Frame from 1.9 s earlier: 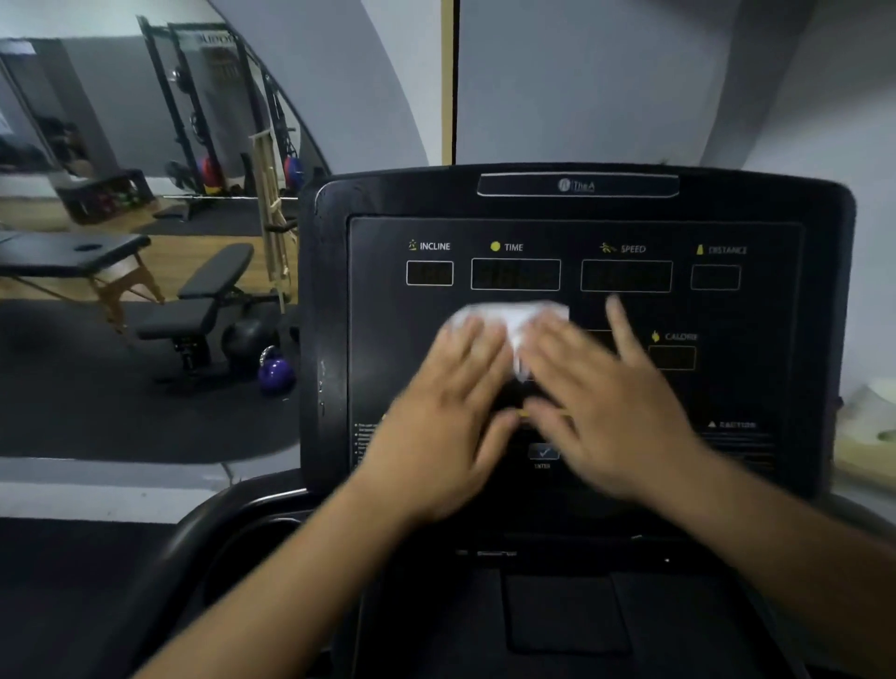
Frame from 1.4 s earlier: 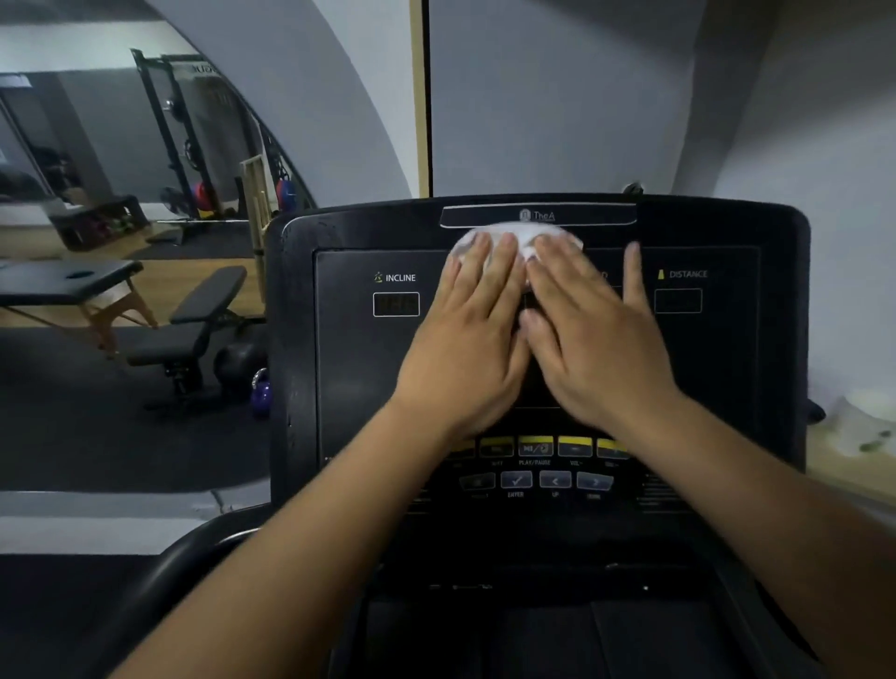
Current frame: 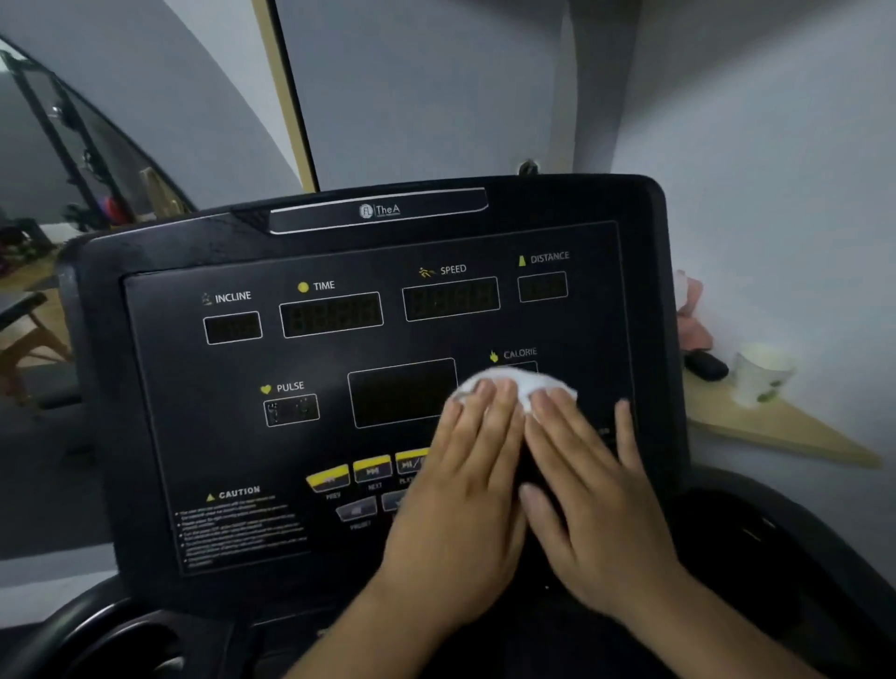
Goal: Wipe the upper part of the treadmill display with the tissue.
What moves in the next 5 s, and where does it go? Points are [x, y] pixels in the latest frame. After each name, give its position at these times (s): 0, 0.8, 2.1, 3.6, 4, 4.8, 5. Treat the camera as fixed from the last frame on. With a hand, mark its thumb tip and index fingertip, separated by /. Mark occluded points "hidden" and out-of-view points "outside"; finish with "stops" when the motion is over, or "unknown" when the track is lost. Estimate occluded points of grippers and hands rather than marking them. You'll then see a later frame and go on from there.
white tissue: [515, 386] [565, 280] [607, 358] [453, 285] [385, 295] [274, 383] [216, 331]
left hand: [527, 480]/[519, 401] [581, 375]/[566, 302] [608, 445]/[606, 374] [467, 373]/[456, 299] [408, 386]/[394, 311] [316, 480]/[285, 396] [269, 433]/[224, 346]
right hand: [526, 474]/[528, 409] [582, 348]/[574, 296] [616, 429]/[616, 370] [475, 375]/[474, 303] [411, 377]/[406, 310] [318, 477]/[302, 398] [256, 412]/[239, 338]

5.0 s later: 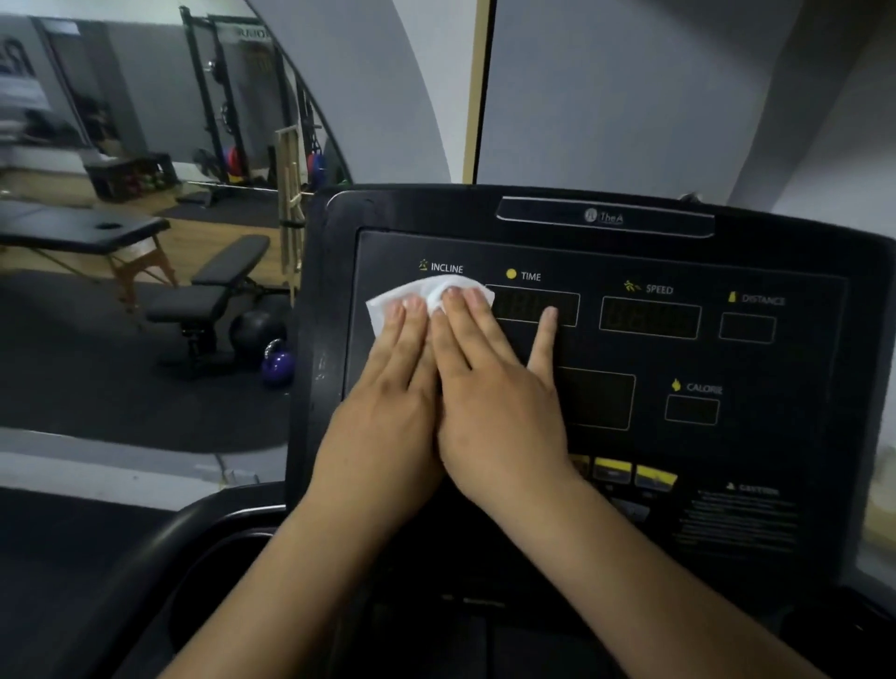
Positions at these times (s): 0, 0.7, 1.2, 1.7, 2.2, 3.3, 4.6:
white tissue: [430, 295] [364, 365] [352, 372] [391, 368] [478, 347] [670, 358] [682, 399]
left hand: [451, 400]/[437, 312] [402, 452]/[387, 372] [387, 463]/[384, 386] [423, 463]/[409, 379] [499, 447]/[486, 366] [680, 448]/[689, 367] [670, 498]/[645, 420]
right hand: [446, 379]/[438, 306] [383, 448]/[377, 381] [379, 449]/[373, 393] [420, 454]/[407, 388] [501, 437]/[491, 364] [660, 458]/[685, 372] [700, 493]/[686, 416]

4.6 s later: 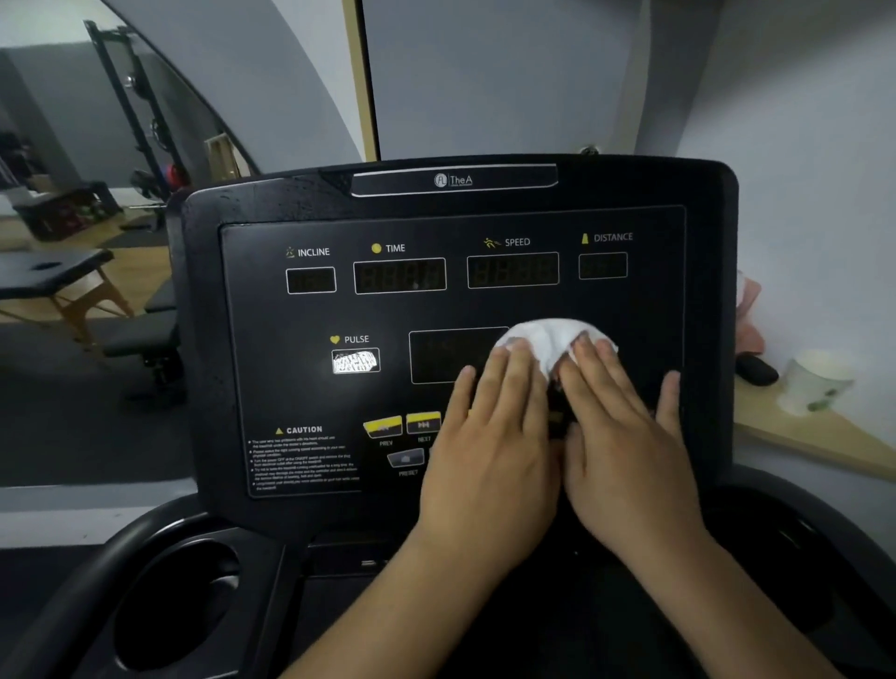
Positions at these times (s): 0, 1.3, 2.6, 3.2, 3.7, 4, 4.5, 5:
white tissue: [553, 342] [650, 363] [554, 443] [391, 356] [272, 376] [231, 411] [226, 445] [335, 437]
left hand: [547, 433]/[524, 367] [672, 455]/[648, 380] [538, 549]/[536, 467] [390, 447]/[383, 381] [275, 456]/[270, 401] [234, 479]/[237, 431] [237, 526]/[232, 463] [341, 519]/[338, 462]
right hand: [576, 425]/[566, 357] [681, 458]/[666, 385] [594, 536]/[570, 457] [420, 445]/[417, 375] [290, 467]/[301, 400] [256, 503]/[258, 433] [247, 526]/[259, 459] [354, 508]/[363, 451]

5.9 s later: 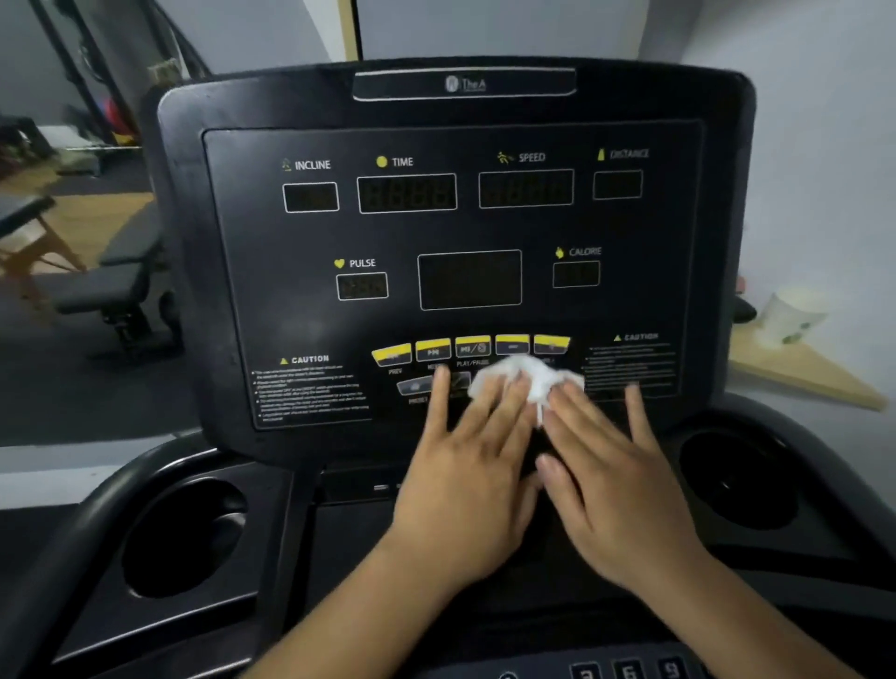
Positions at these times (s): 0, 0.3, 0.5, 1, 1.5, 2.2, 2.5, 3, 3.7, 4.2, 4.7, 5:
white tissue: [529, 377] [598, 323] [618, 399] [695, 394] [647, 377] [471, 412] [369, 343] [253, 386] [173, 199] [264, 368] [365, 355] [443, 371]
left hand: [536, 474]/[526, 403] [593, 420]/[576, 346] [637, 503]/[614, 427] [705, 487]/[682, 417] [646, 459]/[634, 404] [470, 496]/[465, 434] [364, 430]/[349, 371] [274, 476]/[257, 421] [221, 309]/[191, 235] [281, 449]/[273, 397] [373, 443]/[354, 386] [451, 453]/[428, 384]
right hand: [544, 451]/[543, 407] [614, 389]/[612, 349] [630, 467]/[624, 425] [699, 443]/[688, 398] [645, 431]/[647, 391] [467, 493]/[486, 436] [377, 431]/[394, 365] [265, 473]/[282, 405] [200, 296]/[209, 222] [285, 447]/[296, 387] [389, 419]/[397, 369] [469, 435]/[459, 391]

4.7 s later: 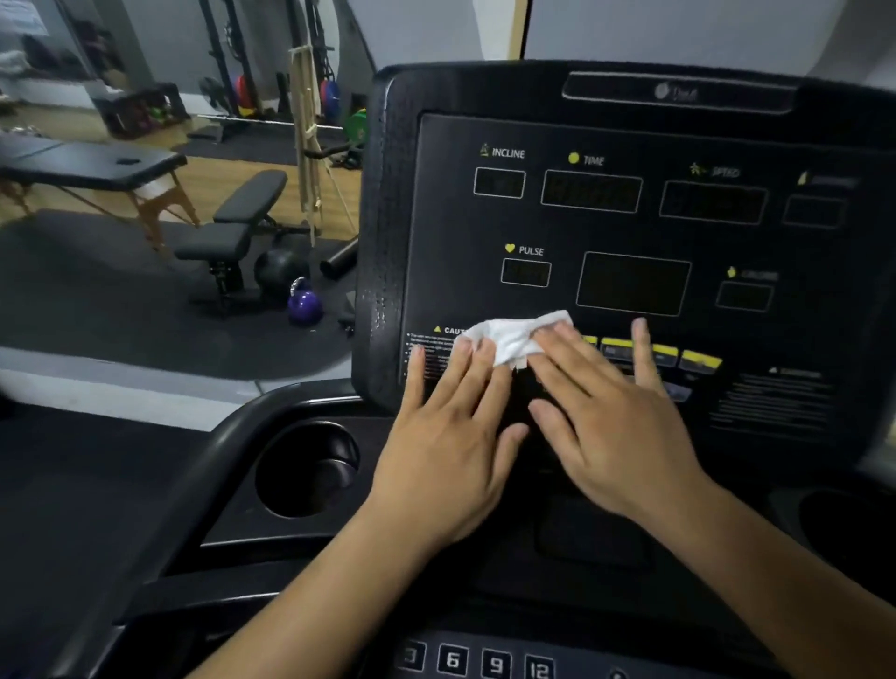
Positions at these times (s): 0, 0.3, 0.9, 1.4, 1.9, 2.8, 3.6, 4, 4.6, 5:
white tissue: [512, 337] [585, 367] [769, 372] [871, 396] [640, 429] [541, 403] outside outside [412, 78] [408, 286]
left hand: [511, 420]/[492, 364] [586, 446]/[565, 376] [758, 463]/[739, 396] [853, 481]/[845, 409] [632, 495]/[618, 451] [522, 482]/[531, 426] [886, 383]/[865, 322] [851, 174]/outside [387, 189]/[395, 89] [369, 382]/[394, 315]
right hand: [533, 401]/[535, 357] [607, 433]/[594, 390] [781, 435]/[778, 395] [870, 450]/[872, 405] [640, 488]/[640, 449] [541, 485]/[553, 427] outside [888, 171]/[893, 96] [424, 166]/[423, 84] [438, 375]/[424, 309]

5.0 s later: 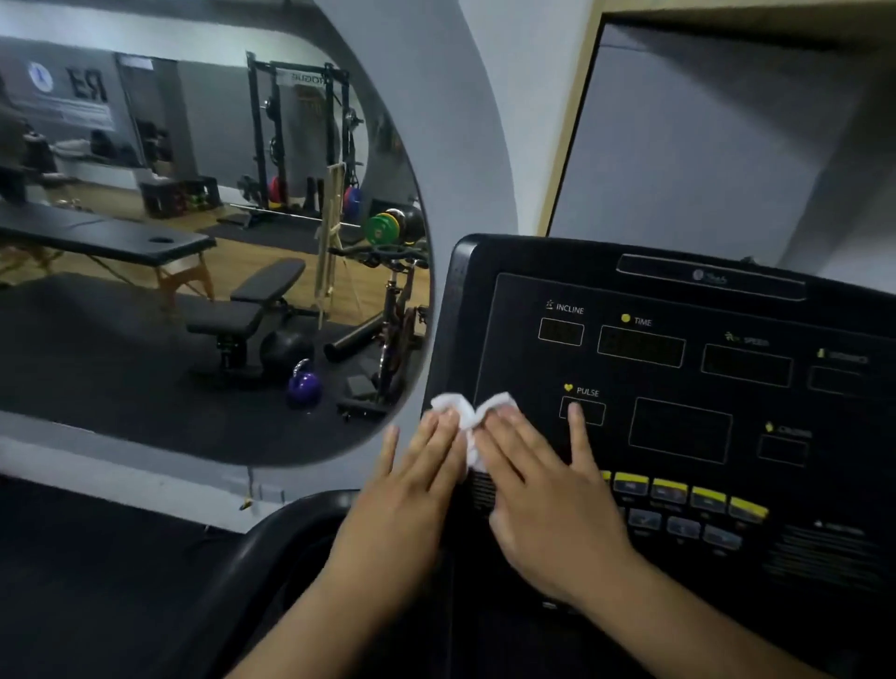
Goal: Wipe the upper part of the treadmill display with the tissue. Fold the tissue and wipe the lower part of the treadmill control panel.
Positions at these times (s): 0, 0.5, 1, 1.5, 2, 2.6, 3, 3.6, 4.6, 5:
white tissue: [472, 413] [459, 421] [496, 260] [481, 492] [489, 554] [484, 671] outside outside outside outside
left hand: [429, 507]/[453, 437] [422, 527]/[445, 450] [470, 330]/[490, 261] [452, 583]/[460, 527] [479, 583]/[475, 587] [474, 645]/[454, 673] [487, 655]/outside outside/[502, 662] outside/[537, 648] outside/[515, 668]
right hand: [500, 506]/[484, 435] [492, 512]/[473, 431] [505, 332]/[503, 264] [497, 577]/[487, 505] [500, 640]/[490, 611] [539, 645]/[523, 642] outside [549, 655]/outside [558, 640]/[547, 594] outside/[552, 678]

